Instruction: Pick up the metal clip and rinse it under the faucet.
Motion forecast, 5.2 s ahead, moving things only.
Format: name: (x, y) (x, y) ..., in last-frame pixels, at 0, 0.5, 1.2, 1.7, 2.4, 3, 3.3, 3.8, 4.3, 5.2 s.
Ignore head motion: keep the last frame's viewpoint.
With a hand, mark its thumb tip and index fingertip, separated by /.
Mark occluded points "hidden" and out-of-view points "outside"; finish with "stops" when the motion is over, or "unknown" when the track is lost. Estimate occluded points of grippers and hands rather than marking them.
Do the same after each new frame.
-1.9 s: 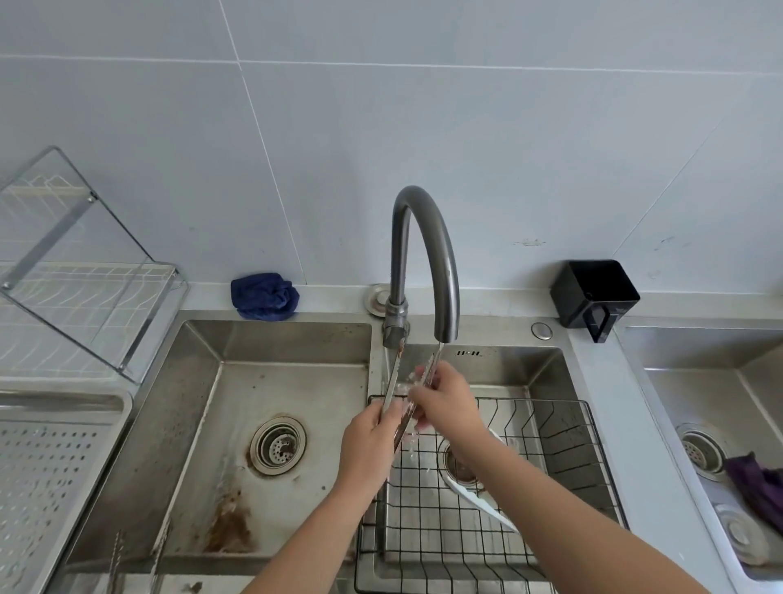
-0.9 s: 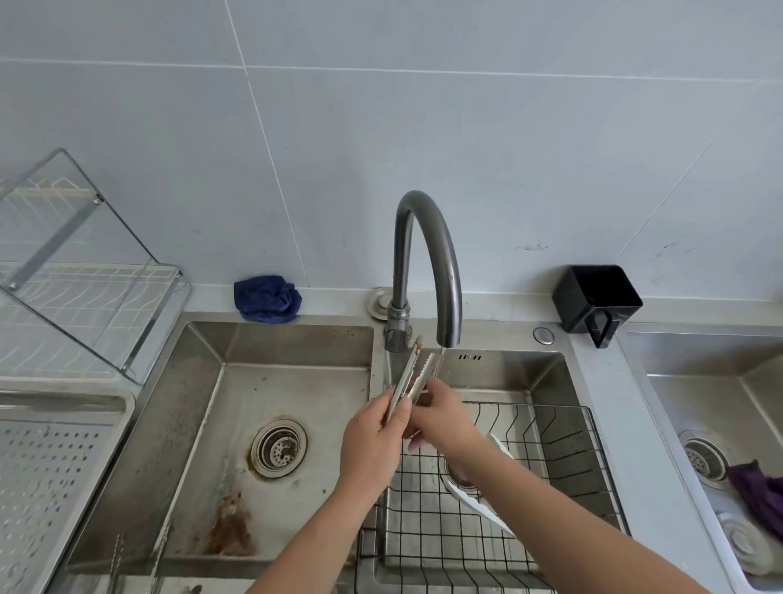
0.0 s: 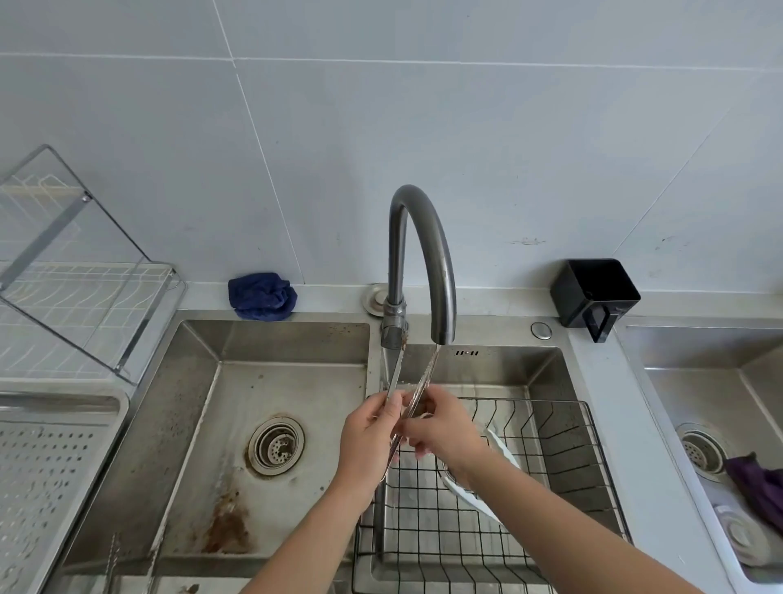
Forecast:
serrated metal tongs: (401, 402) (409, 413) (412, 410) (408, 402) (392, 400) (385, 419) (390, 425) (390, 424) (391, 419) (411, 388)
left hand: (400, 393)/(413, 392) (400, 401)/(419, 408) (407, 397)/(421, 385) (416, 426)/(421, 425) (395, 426)/(405, 420) (386, 417)/(397, 423) (387, 417)/(395, 447) (395, 409)/(405, 449) (391, 407)/(398, 434) (410, 378)/(424, 399)
right hand: (395, 430)/(398, 408) (430, 353)/(419, 365) (413, 386)/(407, 384) (435, 361)/(426, 377) (418, 366)/(412, 374) (413, 359)/(405, 371) (417, 354)/(407, 374) (410, 350)/(401, 349) (420, 349)/(403, 356) (417, 353)/(409, 351)

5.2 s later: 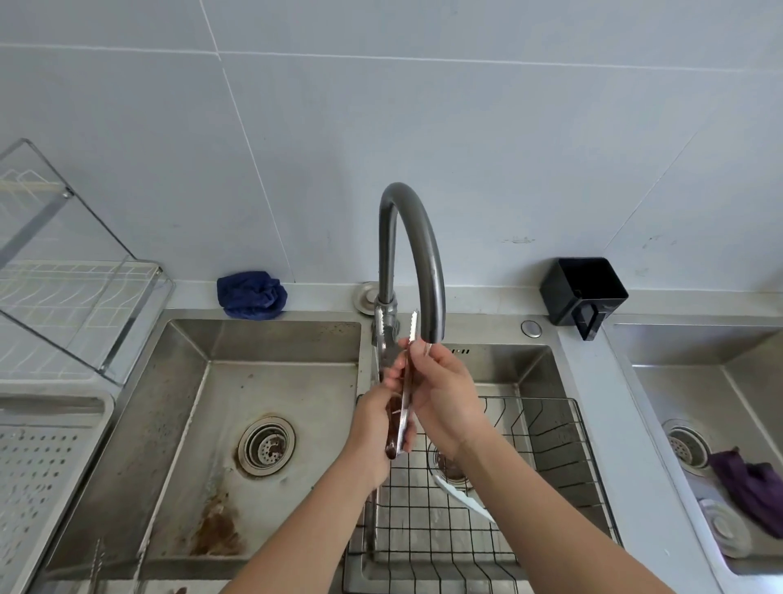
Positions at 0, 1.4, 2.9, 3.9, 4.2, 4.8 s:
serrated metal tongs: (401, 387) (390, 408) (417, 374) (416, 379) (423, 367) (422, 375)
left hand: (400, 377)/(415, 398) (385, 431)/(388, 458) (408, 368)/(425, 379) (399, 367)/(425, 404) (409, 362)/(419, 391) (410, 367)/(423, 396)
right hand: (408, 352)/(400, 350) (412, 373)/(400, 384) (444, 330)/(431, 346) (424, 347)/(428, 348) (427, 333)/(423, 333) (417, 331)/(431, 335)

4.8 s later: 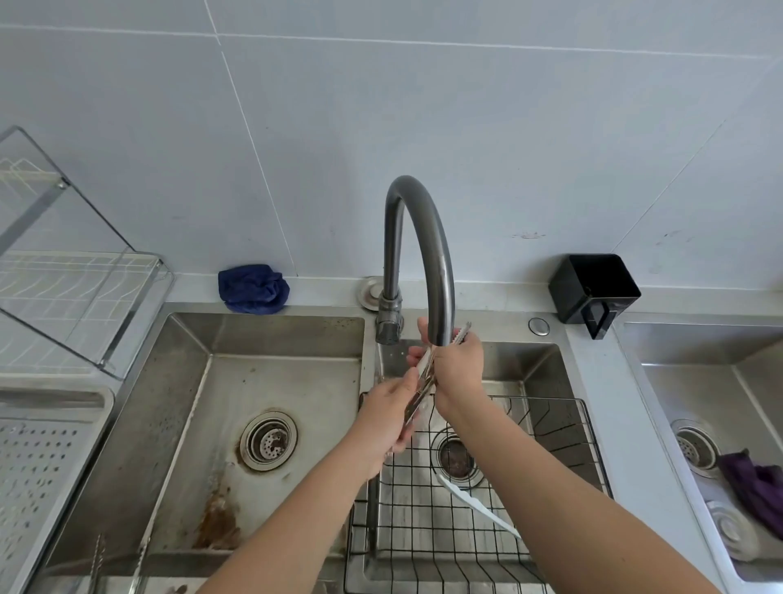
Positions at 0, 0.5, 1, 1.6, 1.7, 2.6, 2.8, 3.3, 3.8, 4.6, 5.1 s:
serrated metal tongs: (427, 374) (434, 358) (452, 351) (409, 405) (410, 413) (387, 405) (382, 410) (388, 414) (384, 419) (413, 395) (486, 457)
left hand: (415, 366)/(427, 396) (412, 348)/(429, 394) (428, 346)/(440, 385) (418, 421)/(409, 433) (426, 431)/(419, 441) (390, 404)/(384, 437) (359, 408)/(383, 446) (362, 432)/(368, 456) (354, 428)/(369, 462) (387, 394)/(409, 436) (400, 507)/(391, 460)
right hand: (422, 329)/(437, 333) (414, 344)/(402, 344) (434, 318)/(426, 343) (410, 346)/(408, 364) (405, 348)/(414, 371) (413, 328)/(401, 345) (408, 350)/(402, 362) (418, 376)/(407, 389) (416, 374)/(400, 386) (401, 345)/(399, 347) (432, 411)/(457, 396)

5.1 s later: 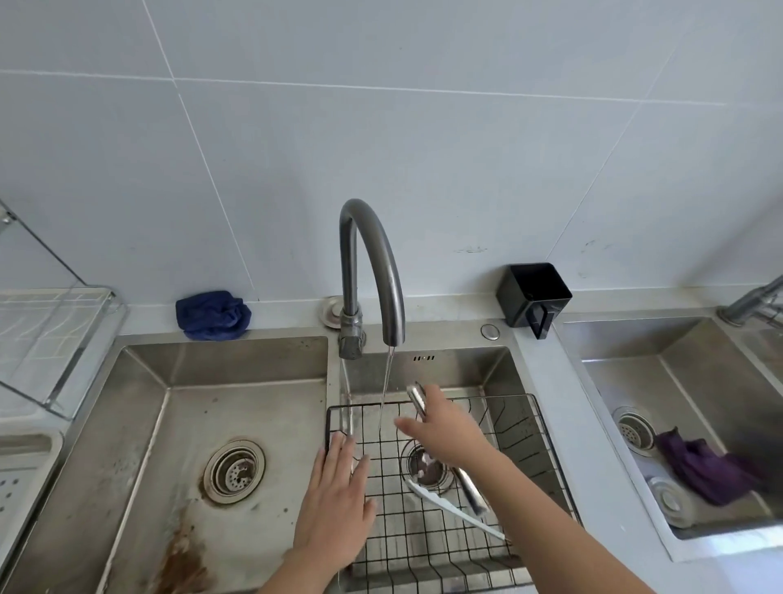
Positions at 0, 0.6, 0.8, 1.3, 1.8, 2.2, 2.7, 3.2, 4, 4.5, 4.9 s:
serrated metal tongs: (447, 451) (506, 512) (477, 505) (477, 505) (477, 505) (477, 505) (477, 505) hidden hidden hidden hidden
serrated metal tongs: outside outside outside outside outside outside (281, 528) (349, 473) (363, 433) (360, 423) (359, 423)
left hand: (372, 517)/(361, 472) (368, 503)/(365, 468) (360, 504)/(359, 466) (139, 588)/(110, 558) outside outside (280, 479)/(305, 490) (349, 430)/(376, 440) (367, 450)/(378, 436) (363, 439)/(374, 426) (362, 438)/(373, 427)
right hand: (396, 416)/(419, 401) (436, 489)/(454, 435) (409, 496)/(414, 465) (316, 500)/(322, 485) (313, 512)/(320, 489) (307, 515)/(315, 486) (327, 427)/(314, 438) (367, 408)/(361, 421) (386, 384)/(384, 403) (386, 374)/(385, 396) (385, 379)/(375, 392)

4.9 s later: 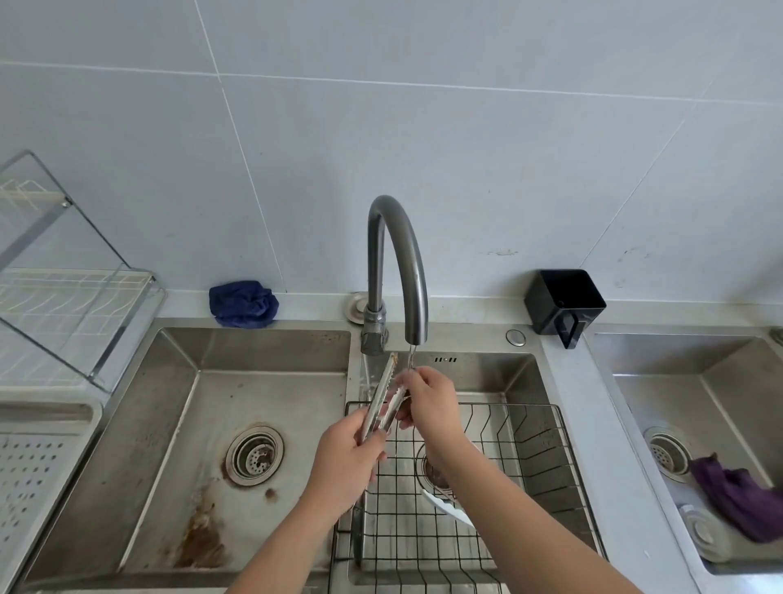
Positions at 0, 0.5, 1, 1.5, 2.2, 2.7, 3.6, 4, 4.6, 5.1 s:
serrated metal tongs: (377, 419) (367, 442) (388, 435) (376, 432) (375, 421) (373, 417) (381, 418) (384, 403) (381, 388) (404, 398)
left hand: (378, 434)/(390, 424) (370, 423)/(379, 440) (389, 390)/(405, 400) (400, 436)/(400, 428) (384, 441)/(387, 440) (385, 408)/(385, 431) (398, 395)/(393, 414) (399, 373)/(402, 403) (399, 392)/(389, 413) (410, 402)/(412, 446)
right hand: (405, 378)/(395, 390) (400, 370)/(390, 372) (406, 365)/(404, 383) (409, 369)/(409, 370) (402, 382)/(389, 387) (403, 356)/(383, 372) (409, 344)/(392, 370) (408, 344)/(395, 360) (409, 347)/(414, 358) (391, 360)/(384, 355)

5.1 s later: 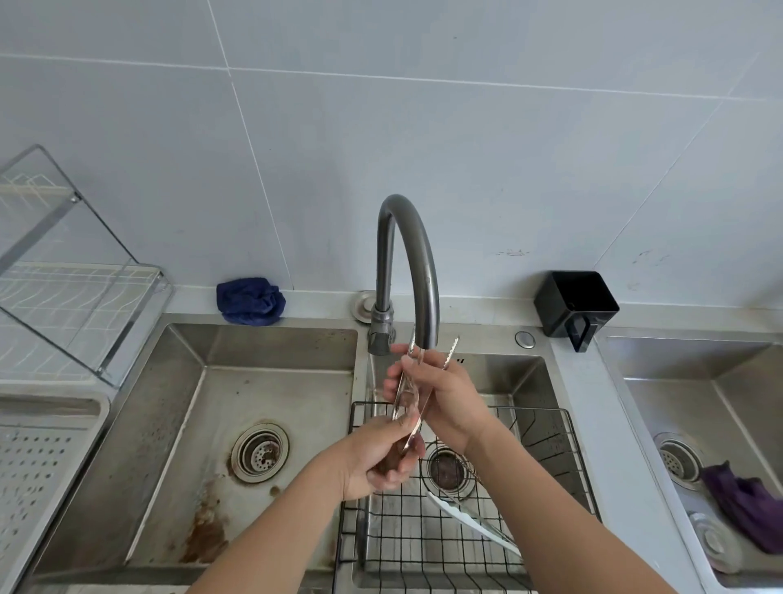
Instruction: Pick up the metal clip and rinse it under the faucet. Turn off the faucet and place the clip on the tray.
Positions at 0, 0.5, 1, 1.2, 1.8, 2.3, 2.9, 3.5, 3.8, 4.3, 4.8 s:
serrated metal tongs: (412, 402) (407, 383) (412, 381) (412, 376) (414, 375) (447, 428) (464, 475) (480, 506) (488, 521) stops
left hand: (418, 405)/(419, 450) (404, 374)/(424, 431) (404, 372)/(418, 423) (418, 383)/(426, 416) (396, 399)/(408, 412) (388, 488)/(387, 445) (385, 499)/(384, 450) (380, 496)/(379, 446) (379, 495)/(378, 447) (380, 496)/(377, 450) (405, 507)/(402, 491)
right hand: (399, 363)/(391, 357) (376, 334)/(392, 344) (383, 352)/(412, 338) (391, 353)/(413, 330) (380, 337)/(390, 348) (405, 369)/(410, 386) (434, 484)/(467, 453) (434, 461)/(447, 443) (379, 338)/(390, 357) (380, 313)/(395, 327) (483, 436)/(487, 447)

